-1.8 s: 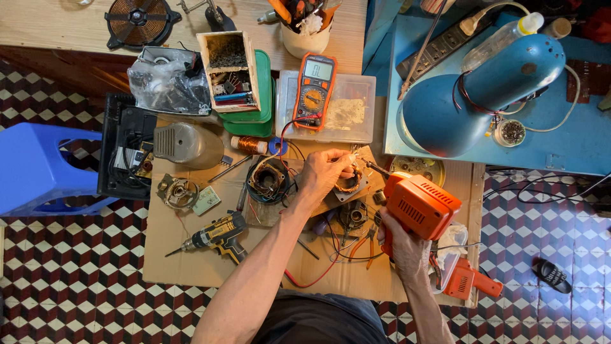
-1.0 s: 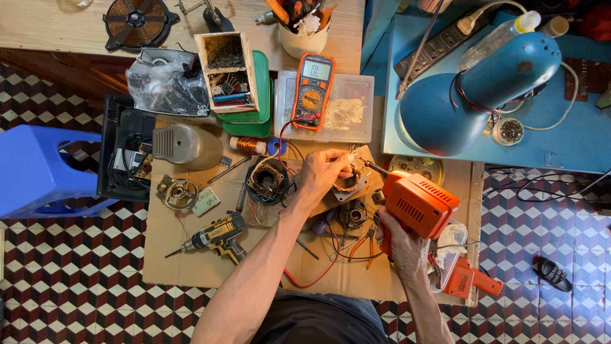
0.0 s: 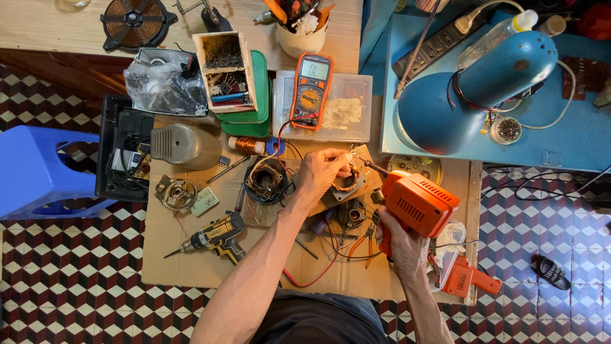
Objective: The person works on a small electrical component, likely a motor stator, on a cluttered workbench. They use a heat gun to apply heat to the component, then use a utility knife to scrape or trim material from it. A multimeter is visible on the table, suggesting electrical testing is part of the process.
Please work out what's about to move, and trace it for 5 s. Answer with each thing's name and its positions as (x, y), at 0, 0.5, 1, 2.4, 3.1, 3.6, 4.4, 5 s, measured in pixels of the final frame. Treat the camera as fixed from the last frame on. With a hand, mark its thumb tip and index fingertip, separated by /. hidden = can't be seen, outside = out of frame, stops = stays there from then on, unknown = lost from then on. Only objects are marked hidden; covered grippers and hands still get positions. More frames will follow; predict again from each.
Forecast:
orange soldering gun: (417, 204) (419, 204) (421, 205) (420, 203) (427, 207) (431, 215) (575, 169) (578, 146)
right hand: (383, 214)/(385, 208) (384, 214)/(385, 210) (386, 213)/(391, 206) (383, 210)/(386, 205) (387, 213)/(388, 210) (394, 221)/(396, 218) (568, 190)/(598, 181) (507, 196)/(506, 196)

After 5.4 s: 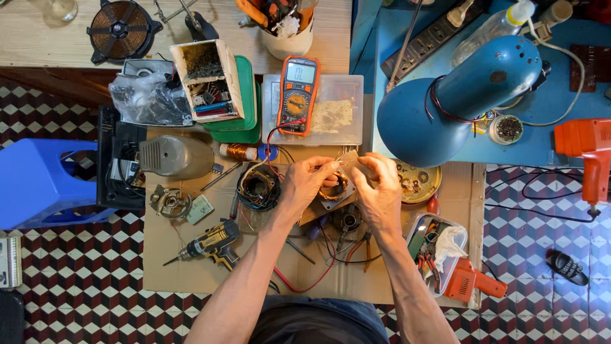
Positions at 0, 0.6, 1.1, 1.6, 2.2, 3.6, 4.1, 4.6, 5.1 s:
cream-sleeved lead wire: (333, 165) (336, 166) (330, 171) (325, 183) (322, 184) (310, 199) (310, 199) (310, 199) (311, 193)
left hand: (335, 164)/(335, 164) (334, 164)/(335, 164) (327, 170)/(326, 157) (320, 194)/(315, 184) (317, 190)/(312, 183) (324, 165)/(324, 155) (323, 165)/(321, 162) (321, 162)/(319, 159) (321, 168)/(321, 164)
right hand: (354, 169)/(362, 158) (345, 169)/(346, 168) (346, 170)/(346, 170) (348, 170)/(346, 171) (346, 174)/(347, 174) (361, 170)/(358, 168) (396, 202)/(393, 194) (398, 220)/(393, 211) (340, 178)/(344, 163)

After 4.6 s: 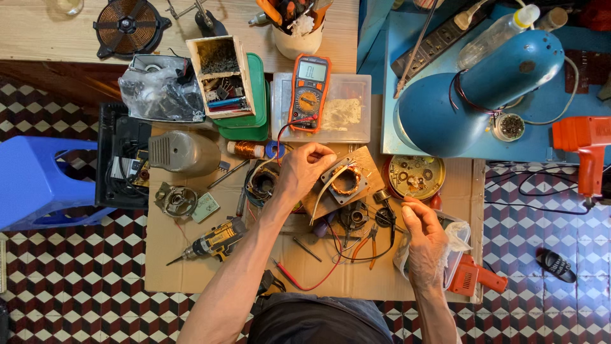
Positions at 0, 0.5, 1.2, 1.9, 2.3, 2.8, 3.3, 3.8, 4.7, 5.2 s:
right hand: (409, 211)/(403, 203) (353, 171)/(356, 157) (341, 164)/(341, 154) (339, 164)/(339, 164) (341, 163)/(342, 160) (353, 150)/(350, 147) (352, 153)/(349, 157) (353, 155)/(349, 162) (351, 158)/(345, 158) (346, 161)/(341, 161)

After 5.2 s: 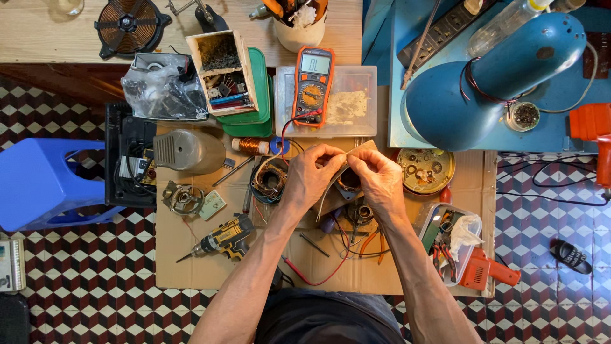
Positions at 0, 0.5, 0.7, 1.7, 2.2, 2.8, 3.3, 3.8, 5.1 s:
right hand: (351, 158)/(347, 158) (351, 160)/(348, 162) (352, 160)/(348, 162) (351, 163)/(348, 163) (351, 162)/(348, 161) (361, 150)/(355, 151) (357, 152)/(354, 157) (359, 154)/(352, 155) (353, 158)/(349, 160)

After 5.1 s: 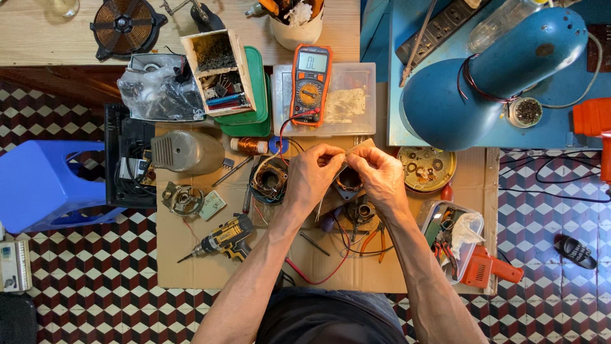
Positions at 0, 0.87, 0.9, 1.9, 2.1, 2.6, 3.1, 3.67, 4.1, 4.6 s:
orange soldering gun: (597, 121) (597, 121) (597, 121) (597, 121) (597, 121) (607, 127) (575, 260) (421, 193) stops
right hand: (351, 158)/(348, 159) (352, 157)/(348, 159) (352, 157)/(348, 159) (418, 174)/(416, 161) (585, 187)/(582, 189) (587, 153)/outside (510, 244)/(521, 241) (379, 203)/(385, 197) (379, 201)/(384, 194) (379, 201)/(380, 195)

